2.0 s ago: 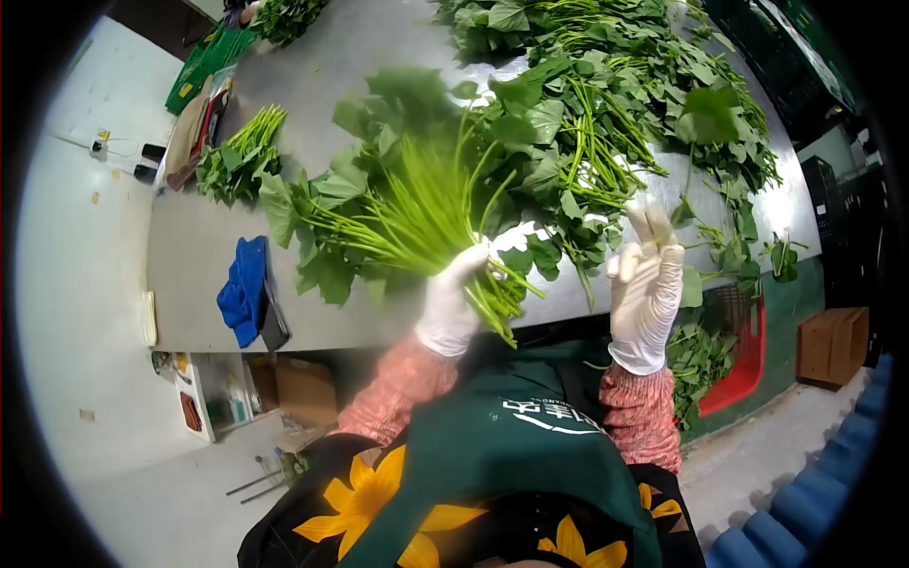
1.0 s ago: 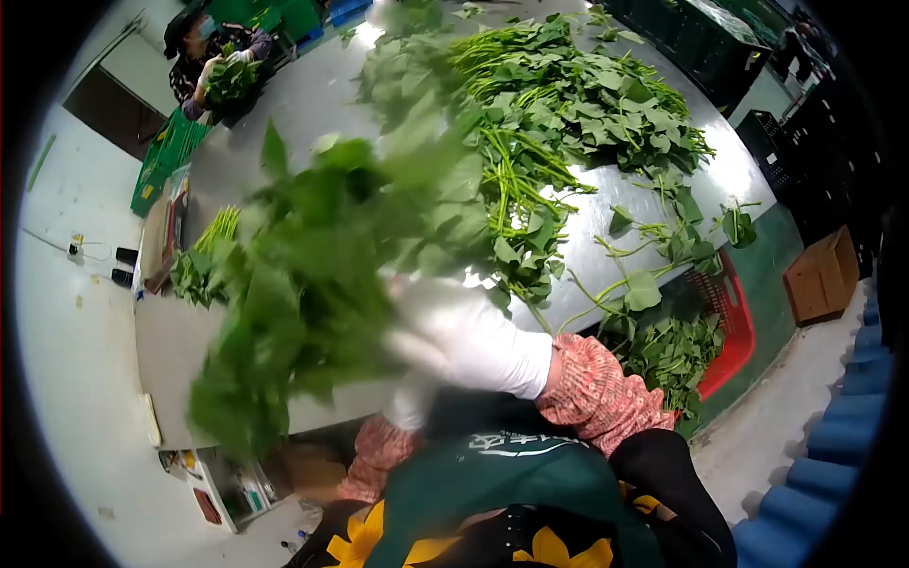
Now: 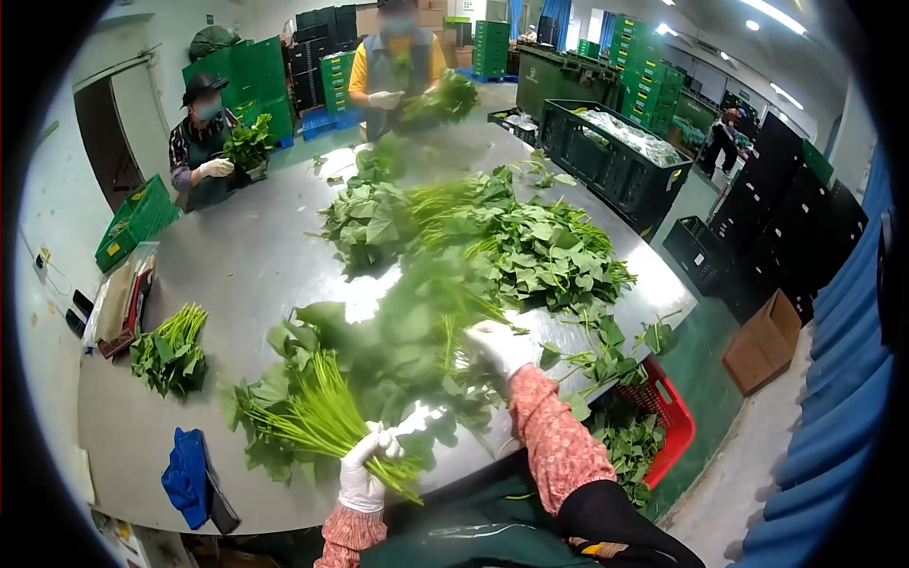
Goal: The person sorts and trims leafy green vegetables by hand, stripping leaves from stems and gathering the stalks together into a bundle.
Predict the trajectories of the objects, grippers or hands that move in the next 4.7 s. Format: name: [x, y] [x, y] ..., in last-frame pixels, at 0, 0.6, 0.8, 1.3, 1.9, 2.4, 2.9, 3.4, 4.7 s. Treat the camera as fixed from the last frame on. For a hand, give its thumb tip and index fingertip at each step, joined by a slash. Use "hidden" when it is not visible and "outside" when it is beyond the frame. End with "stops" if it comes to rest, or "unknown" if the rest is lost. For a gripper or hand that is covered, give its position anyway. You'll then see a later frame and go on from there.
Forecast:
large bundle of leafy green stalks: [315, 405] [330, 406] [328, 405] [332, 413] [316, 411] [323, 409] [318, 398] [277, 433] [301, 412]
leafy green stalk: [449, 327] [496, 313] [464, 322] [409, 354] hidden hidden hidden hidden hidden
left hand: [374, 435]/[374, 430] [390, 440]/[390, 433] [395, 439]/[397, 433] [396, 438]/[397, 432] [379, 430]/[379, 424] [394, 439]/[398, 438] [388, 432]/[389, 428] [376, 458]/[376, 437] [375, 438]/[375, 436]
right hand: [469, 333]/[469, 340] [488, 358]/[491, 351] [481, 378]/[482, 376] [441, 419]/[446, 416] [559, 384]/[531, 375] [427, 447]/[420, 441] [547, 415]/[553, 398] [392, 462]/[376, 428] [484, 364]/[476, 352]

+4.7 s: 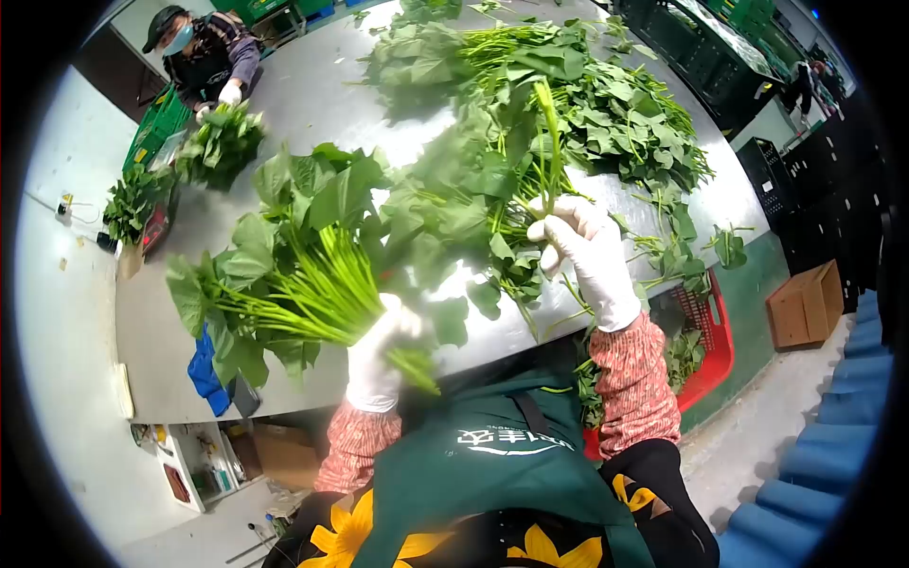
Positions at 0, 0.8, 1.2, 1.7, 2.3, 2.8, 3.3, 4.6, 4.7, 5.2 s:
large bundle of leafy green stalks: [305, 277] [353, 268] [380, 266] [372, 270] [356, 271] [354, 270] [257, 290] [318, 268] [322, 268] [358, 262]
leafy green stalk: hidden hidden hidden hidden hidden hidden hidden [567, 148] [534, 161] [455, 224]
left hand: [395, 310]/[396, 306] [440, 315]/[431, 297] [455, 325]/[453, 303] [451, 318]/[446, 301] [433, 311]/[434, 300] [426, 314]/[440, 299] [371, 302]/[371, 301] [406, 303]/[411, 291] [414, 299]/[419, 288] [459, 322]/[466, 308]
right hand: [547, 224]/[538, 207] [477, 338]/[475, 323] [471, 326]/[466, 303] [632, 277]/[618, 268] [462, 359]/[466, 352] [463, 349]/[471, 355] [532, 227]/[534, 220] [537, 241]/[544, 245] [526, 258]/[532, 260] [476, 348]/[476, 331]

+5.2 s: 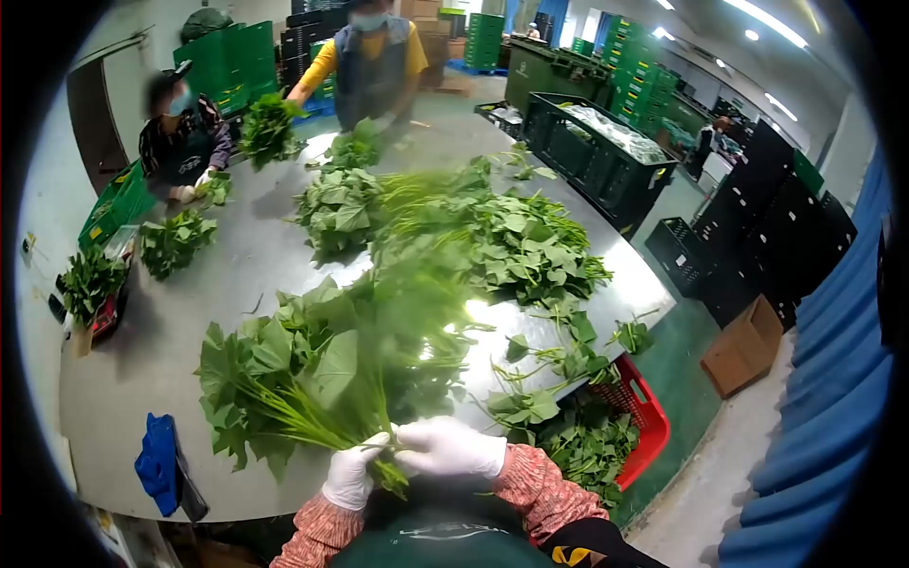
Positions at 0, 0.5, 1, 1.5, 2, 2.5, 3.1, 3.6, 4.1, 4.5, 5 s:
large bundle of leafy green stalks: [298, 390] [258, 396] [321, 391] [308, 395] [303, 392] [306, 397] [246, 401] [249, 404] [256, 398] [260, 402] [304, 401]
small bunch of leafy stalks: hidden hidden hidden hidden hidden hidden hidden [433, 317] [488, 255] [453, 311] [355, 364]
left hand: [383, 439]/[388, 427] [334, 420]/[329, 405] [394, 439]/[396, 427] [388, 442]/[384, 420] [383, 433]/[373, 417] [383, 434]/[374, 418] [323, 423]/[317, 412] [321, 426]/[317, 417] [327, 427]/[323, 418] [329, 429]/[324, 420] [377, 437]/[379, 427]
right hand: [398, 456]/[396, 444] [513, 392]/[510, 396] [437, 454]/[434, 436] [413, 456]/[406, 439] [399, 463]/[403, 457] [388, 483]/[408, 479] [416, 412]/[415, 405] [451, 341]/[455, 332] [519, 312]/[515, 303] [477, 353]/[472, 357] [399, 450]/[397, 435]

